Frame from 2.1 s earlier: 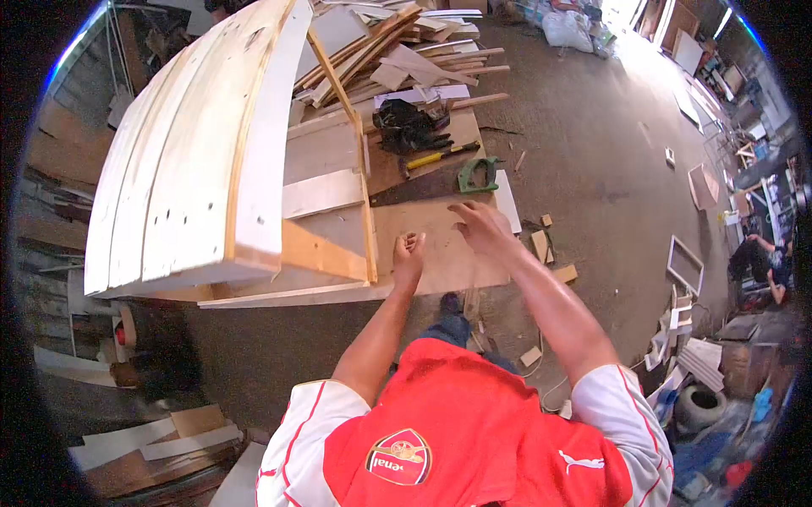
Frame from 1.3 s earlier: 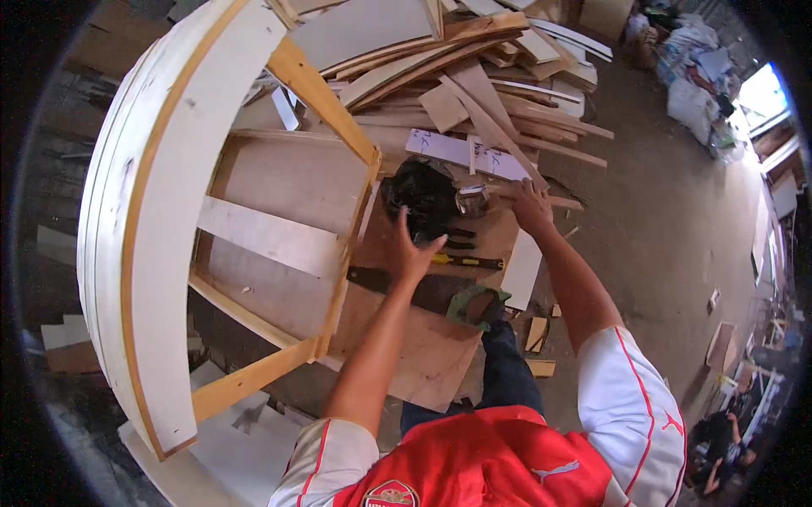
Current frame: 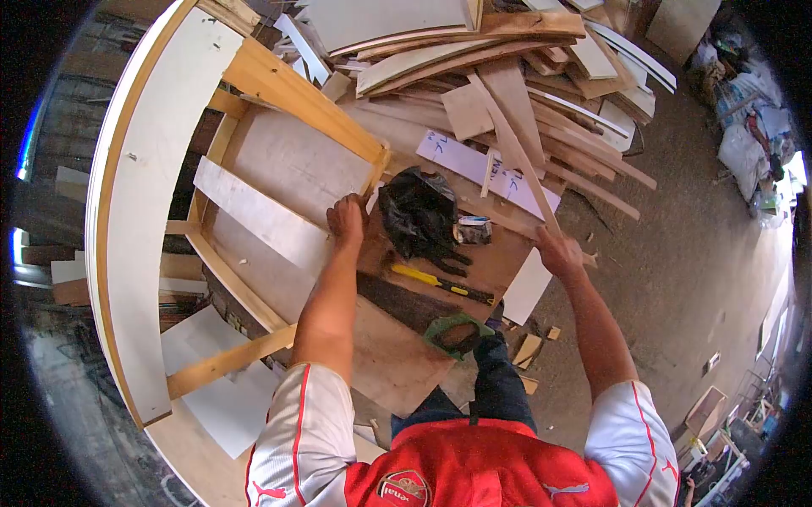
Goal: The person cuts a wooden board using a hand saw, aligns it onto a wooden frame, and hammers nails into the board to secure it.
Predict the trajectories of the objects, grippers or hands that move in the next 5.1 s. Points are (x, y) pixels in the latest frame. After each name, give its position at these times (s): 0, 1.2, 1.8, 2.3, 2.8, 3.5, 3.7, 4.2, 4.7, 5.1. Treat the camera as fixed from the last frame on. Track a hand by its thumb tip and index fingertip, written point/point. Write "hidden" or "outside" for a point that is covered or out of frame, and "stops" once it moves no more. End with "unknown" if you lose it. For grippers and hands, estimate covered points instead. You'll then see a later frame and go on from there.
long thin wooden strip: (518, 152) (443, 144) (429, 190) stops
left hand: (356, 202)/(356, 203) (364, 218)/(349, 207) (337, 345)/(331, 336) (264, 398)/(265, 393) (246, 362)/(246, 356) (213, 285)/(215, 278) (198, 260)/(202, 255) (201, 269)/(207, 263) (278, 374)/(289, 365) (354, 363)/(360, 346)
right hand: (538, 245)/(542, 232) (505, 231)/(504, 204) (417, 323)/(410, 309) (283, 382)/(274, 373) (280, 366)/(278, 357) (249, 351)/(252, 340) (237, 323)/(241, 313) (214, 306)/(217, 296) (285, 377)/(286, 375) (417, 359)/(436, 347)

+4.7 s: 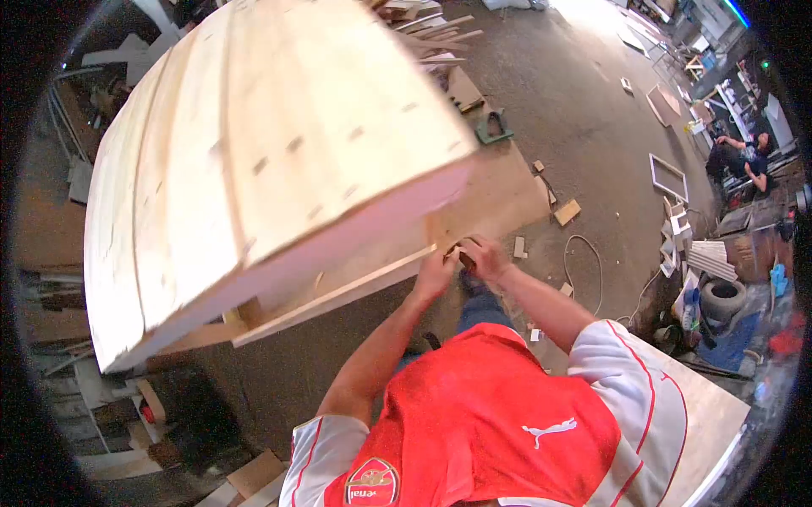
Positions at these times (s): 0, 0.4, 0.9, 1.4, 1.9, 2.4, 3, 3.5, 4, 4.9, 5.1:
hand saw with green handle: (490, 127) (490, 127) (488, 160) (527, 278) (347, 359) (285, 357) (178, 348) (152, 249) (196, 147) (213, 159) (213, 159)
left hand: (455, 251)/(452, 244) (478, 162)/(467, 168) (477, 190)/(471, 198) (482, 274)/(491, 281) (292, 351)/(310, 356) (279, 368)/(292, 381) (181, 358)/(185, 353) (153, 303)/(156, 295) (167, 206)/(174, 204) (154, 254)/(162, 254) (161, 299)/(170, 300)
right hand: (462, 257)/(460, 249) (496, 146)/(493, 131) (534, 172)/(529, 164) (580, 293)/(581, 283) (415, 377)/(416, 366) (345, 372)/(339, 359) (213, 383)/(203, 369) (162, 286)/(161, 272) (185, 179)/(190, 168) (160, 247)/(166, 241) (161, 298)/(165, 292)

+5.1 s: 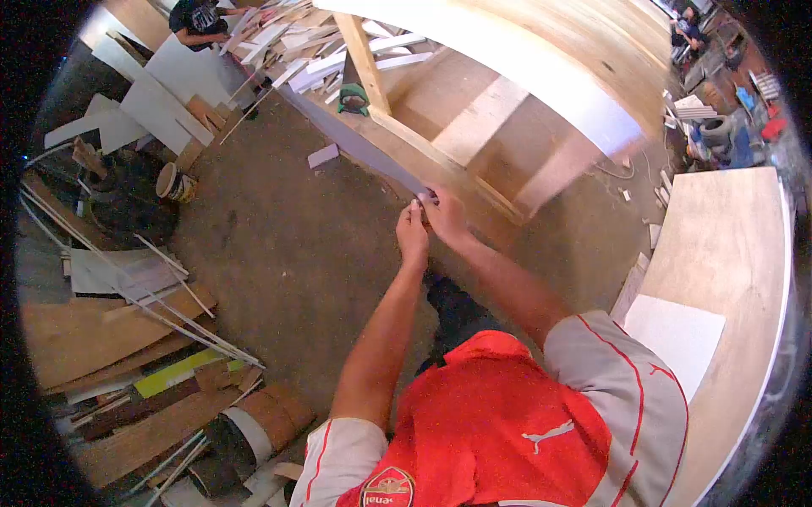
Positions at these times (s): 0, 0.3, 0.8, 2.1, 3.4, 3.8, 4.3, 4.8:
white wooden board: (482, 120) (482, 120) (482, 120) (482, 120) (493, 118) stops
left hand: (414, 204)/(422, 207) (499, 241)/(505, 243) (646, 232)/(645, 234) (624, 92)/(612, 90) (541, 59)/(540, 78) (536, 63)/(535, 80) stops
right hand: (422, 197)/(426, 185) (502, 238)/(506, 228) (650, 232)/(651, 223) (662, 99)/(659, 96) (559, 48)/(542, 37) (543, 56)/(536, 54) stops

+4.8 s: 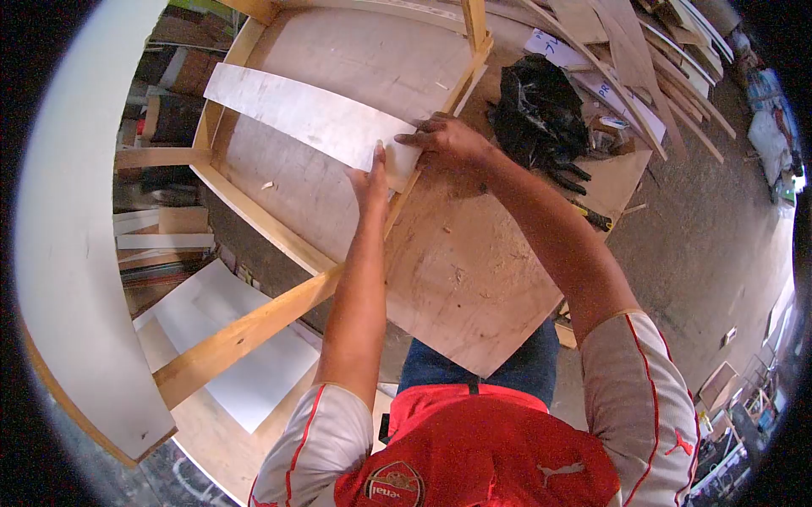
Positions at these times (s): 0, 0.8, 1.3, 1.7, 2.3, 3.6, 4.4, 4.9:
black plastic bag: (540, 112) (540, 112) (535, 116) (532, 119) stops
left hand: (381, 146)/(361, 143) (392, 130)/(377, 108) stops
right hand: (424, 161)/(400, 137) (426, 152)/(409, 133) (524, 139)/(525, 136) (543, 122)/(548, 123) (530, 119)/(533, 113) (554, 134)/(558, 131) (537, 125)/(541, 128) (533, 116)/(532, 123)

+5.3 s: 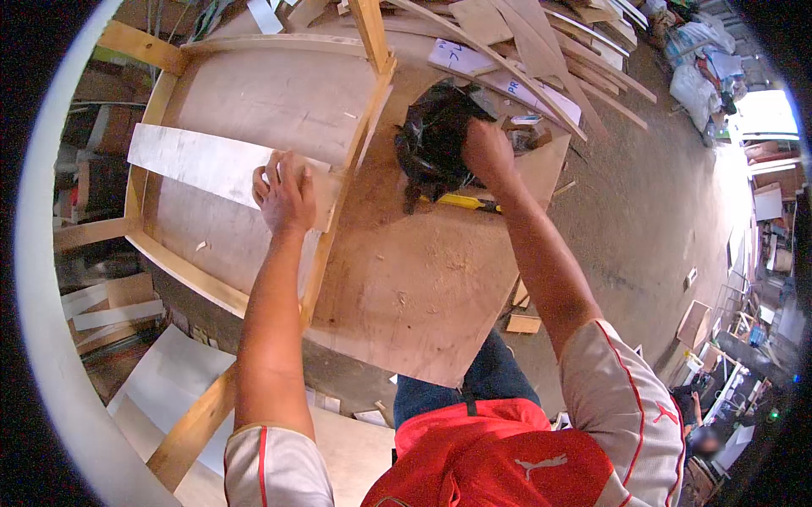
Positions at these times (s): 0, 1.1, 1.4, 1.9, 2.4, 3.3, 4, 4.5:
black plastic bag: (440, 139) (440, 171) (432, 180) (437, 267) (420, 291) (423, 256) (407, 257) (415, 261)
left hand: (308, 172)/(290, 152) (311, 169)/(284, 155) (424, 191)/(411, 190) (407, 264)/(423, 255) (387, 276)/(353, 269) (400, 278)/(388, 249) (400, 273)/(388, 247) (397, 268)/(390, 251)
right hand: (472, 141)/(472, 136) (475, 146)/(488, 113) (462, 174)/(454, 153) (463, 237)/(448, 234) (456, 271)/(464, 247) (451, 223)/(443, 226) (420, 259)/(419, 251) (418, 241)/(423, 234)

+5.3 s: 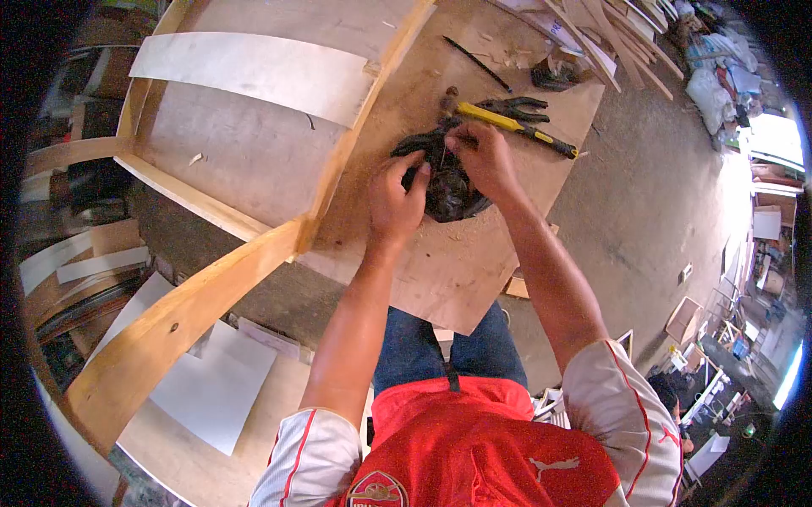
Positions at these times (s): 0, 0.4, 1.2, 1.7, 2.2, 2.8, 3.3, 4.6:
hammer with yellow and black handle: (504, 122) (504, 122) (490, 117) (489, 120) (485, 107) (462, 109) (455, 113) (393, 114)
small metal nail: (444, 152) (431, 159) (344, 103) (341, 105) (342, 104) (343, 105) (343, 106) hidden
left hand: (426, 167)/(420, 156) (435, 162)/(424, 158) (346, 108)/(343, 107) (344, 110)/(339, 110) (343, 111)/(338, 108) (346, 111)/(341, 107) (345, 111)/(338, 110) (347, 114)/(346, 113)
right hand: (448, 141)/(451, 138) (451, 140)/(456, 136) (518, 133)/(520, 117) (517, 139)/(521, 124) (505, 134)/(513, 120) (485, 137)/(490, 119) (474, 143)/(480, 127) (428, 150)/(418, 114)

